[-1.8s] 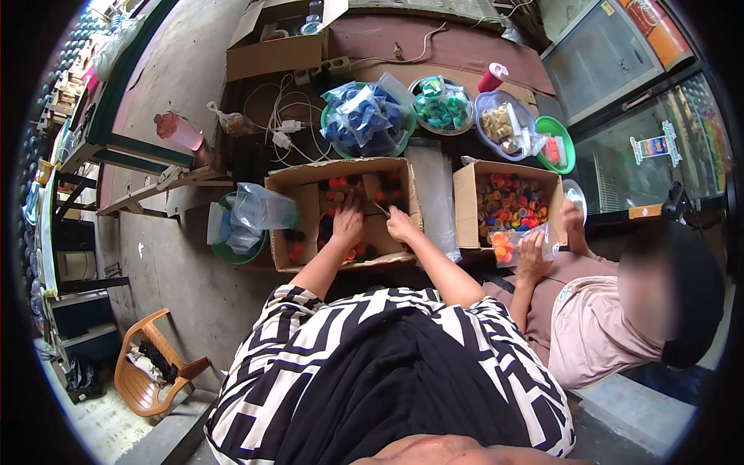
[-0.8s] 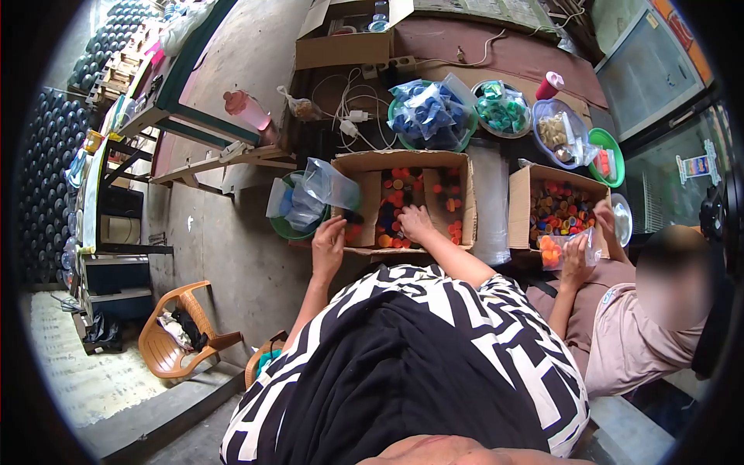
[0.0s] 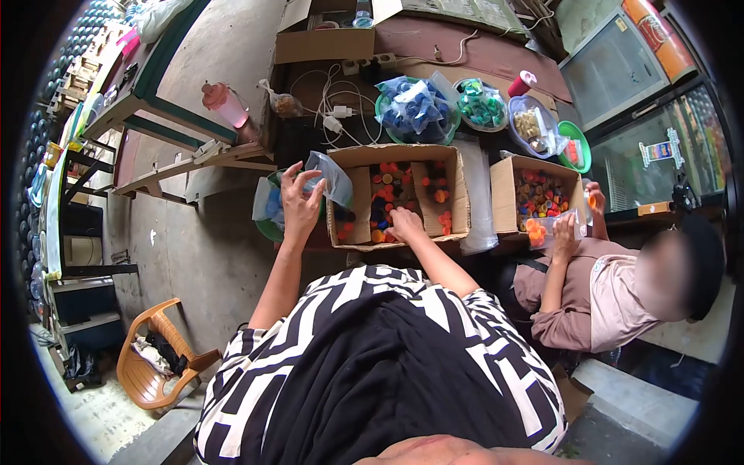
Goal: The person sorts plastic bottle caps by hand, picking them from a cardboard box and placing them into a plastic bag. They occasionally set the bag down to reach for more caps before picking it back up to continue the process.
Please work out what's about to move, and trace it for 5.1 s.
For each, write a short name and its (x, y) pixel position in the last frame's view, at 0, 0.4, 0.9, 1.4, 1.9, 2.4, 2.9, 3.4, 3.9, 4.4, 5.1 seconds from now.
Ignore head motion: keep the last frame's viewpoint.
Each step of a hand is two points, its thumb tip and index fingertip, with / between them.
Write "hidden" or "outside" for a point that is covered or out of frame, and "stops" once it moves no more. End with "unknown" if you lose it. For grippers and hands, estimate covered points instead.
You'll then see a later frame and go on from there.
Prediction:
clear plastic bag with green caps: (329, 180) (331, 179) (346, 183) (339, 186) (345, 183) (344, 180) (331, 184) (334, 184) (340, 182) (361, 189) (401, 203)
green bottle cap: hidden hidden hidden hidden (403, 207) (335, 181) hidden hidden hidden hidden hidden
left hand: (322, 179)/(317, 168) (317, 185)/(318, 169) (328, 190)/(332, 166) (320, 196)/(322, 171) (325, 193)/(329, 168) (327, 187)/(330, 161) (311, 190)/(315, 166) (315, 191)/(316, 170) (322, 191)/(328, 166) (346, 176)/(335, 126) (383, 210)/(384, 212)
right hand: (386, 229)/(393, 216) (382, 206)/(387, 200) (379, 175)/(371, 159) (398, 234)/(402, 228) (400, 209)/(401, 197) (369, 181)/(372, 159) (417, 224)/(419, 226) (402, 220)/(409, 218) (354, 179)/(351, 160) (356, 187)/(365, 178) (403, 219)/(403, 213)

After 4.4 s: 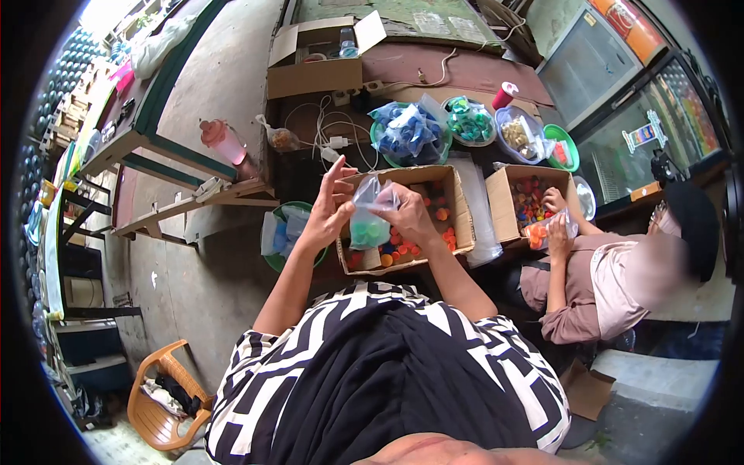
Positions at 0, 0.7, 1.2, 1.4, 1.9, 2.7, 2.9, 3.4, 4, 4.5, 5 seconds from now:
clear plastic bag with green caps: (370, 215) (406, 225) (388, 245) (386, 252) (398, 252) (417, 213) (448, 155) (460, 121) (465, 118) stops
clear plastic bag: hidden hidden hidden hidden hidden hidden hidden hidden hidden (467, 196) (490, 165)
left hand: (360, 202)/(344, 156) (392, 233)/(393, 235) (380, 243)/(377, 251) (384, 249)/(369, 237) (397, 245)/(388, 251) (375, 243)/(369, 236) (381, 255)/(377, 246) (380, 255)/(377, 246) (381, 257)/(378, 246) (380, 253)/(377, 244) (394, 230)/(390, 222)
right hand: (368, 212)/(375, 203) (412, 239)/(410, 234) (401, 252)/(408, 208) (404, 266)/(394, 258) (409, 236)/(405, 231) (437, 198)/(434, 201) (470, 144)/(470, 143) (476, 114)/(482, 112) (476, 122)/(484, 111) (471, 210)/(483, 194) (495, 187)/(493, 178)

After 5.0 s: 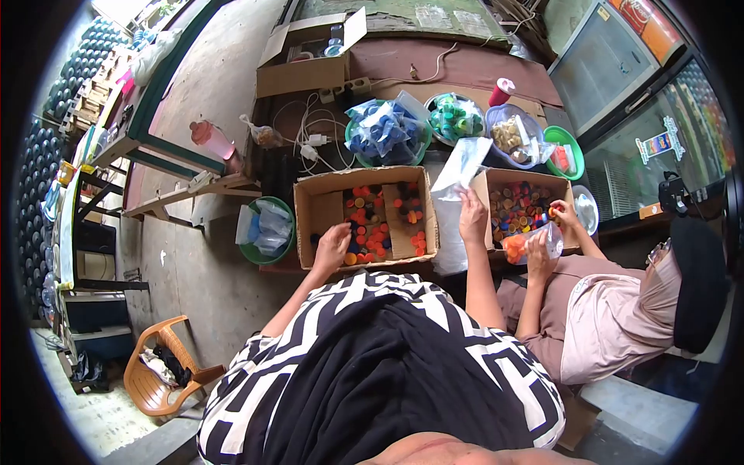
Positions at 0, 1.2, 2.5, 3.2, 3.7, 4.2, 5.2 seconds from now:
clear plastic bag: (462, 169) (310, 212) (294, 229) (342, 227) (327, 206) (292, 217) (326, 222)
left hand: (349, 232)/(348, 222) (280, 200)/(271, 205) (280, 215)/(281, 216) (338, 215)/(338, 214) (304, 206)/(307, 203) (271, 215)/(276, 203) (306, 213)/(316, 198)
right hand: (466, 193)/(465, 183) (419, 204)/(416, 198) (404, 214)/(404, 209) (353, 216)/(364, 195) (351, 197)/(351, 192) (385, 234)/(386, 233) (335, 204)/(327, 194)

